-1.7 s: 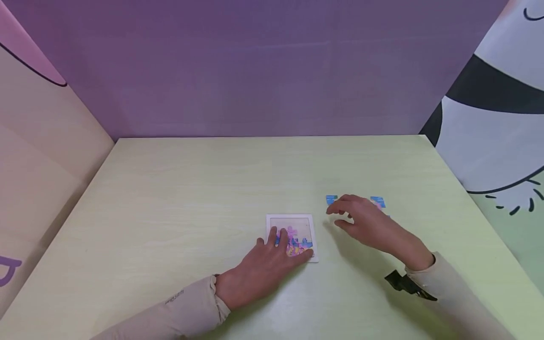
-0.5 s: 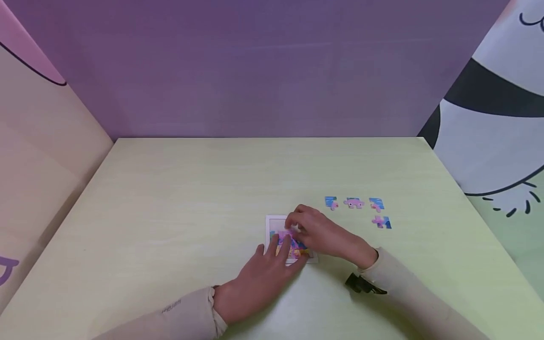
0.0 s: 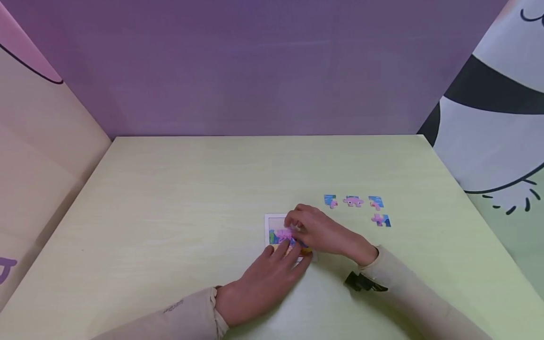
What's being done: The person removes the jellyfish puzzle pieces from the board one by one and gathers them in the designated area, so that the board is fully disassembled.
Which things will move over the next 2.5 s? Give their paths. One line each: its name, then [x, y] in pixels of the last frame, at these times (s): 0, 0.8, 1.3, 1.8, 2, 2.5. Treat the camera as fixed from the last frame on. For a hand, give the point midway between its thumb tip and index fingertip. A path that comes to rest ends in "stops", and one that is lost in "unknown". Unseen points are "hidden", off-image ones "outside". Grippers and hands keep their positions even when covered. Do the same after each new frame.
pink jigsaw center piece: [289, 234] [289, 234] [288, 234] [289, 234] [291, 231] [315, 213]
right hand: [299, 230] [300, 231] [300, 231] [301, 231] [302, 226] [325, 210]

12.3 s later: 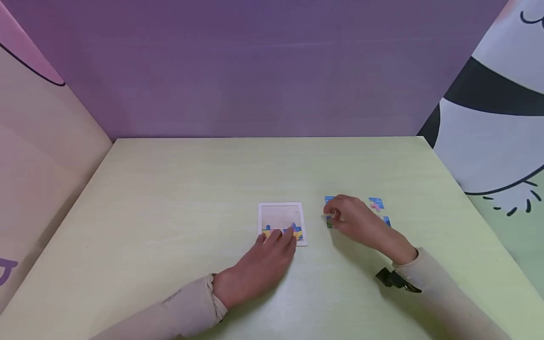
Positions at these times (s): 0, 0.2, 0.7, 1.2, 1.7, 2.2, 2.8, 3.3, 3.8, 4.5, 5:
yellow and blue jigsaw corner piece: [298, 233] [298, 233] [298, 233] [295, 233] [294, 233] [296, 233] [296, 234] [303, 231] [333, 234] [363, 239] [385, 247]
right hand: [337, 217] [326, 216] [300, 231] [302, 229] [303, 230] [303, 230] [303, 232] [312, 226] [341, 228] [372, 230] [390, 237]

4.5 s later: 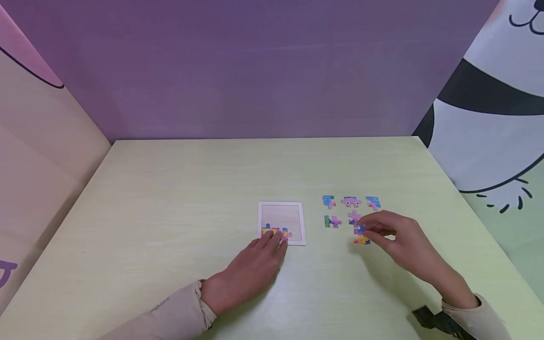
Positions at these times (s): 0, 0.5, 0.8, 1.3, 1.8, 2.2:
yellow and blue jigsaw corner piece: [361, 237] [382, 245] [390, 248] stops
right hand: [369, 228] [387, 235] [394, 239] [391, 237] stops

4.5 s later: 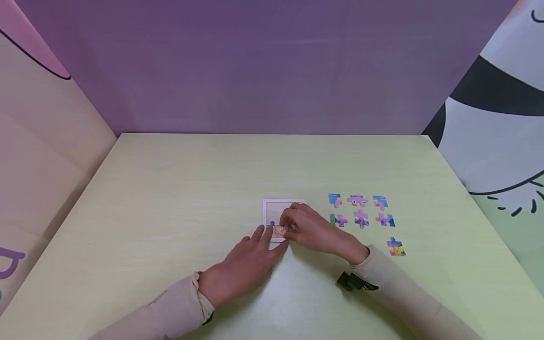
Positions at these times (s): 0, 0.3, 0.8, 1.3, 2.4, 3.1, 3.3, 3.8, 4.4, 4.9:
yellow and pink jigsaw edge piece: [282, 231] [282, 231] [282, 230] [282, 231] [302, 230] [320, 227] [324, 228] [341, 229] [360, 234] [362, 239]
right hand: [293, 231] [294, 230] [294, 229] [294, 229] [312, 229] [327, 228] [332, 227] [349, 229] [367, 233] [369, 236]

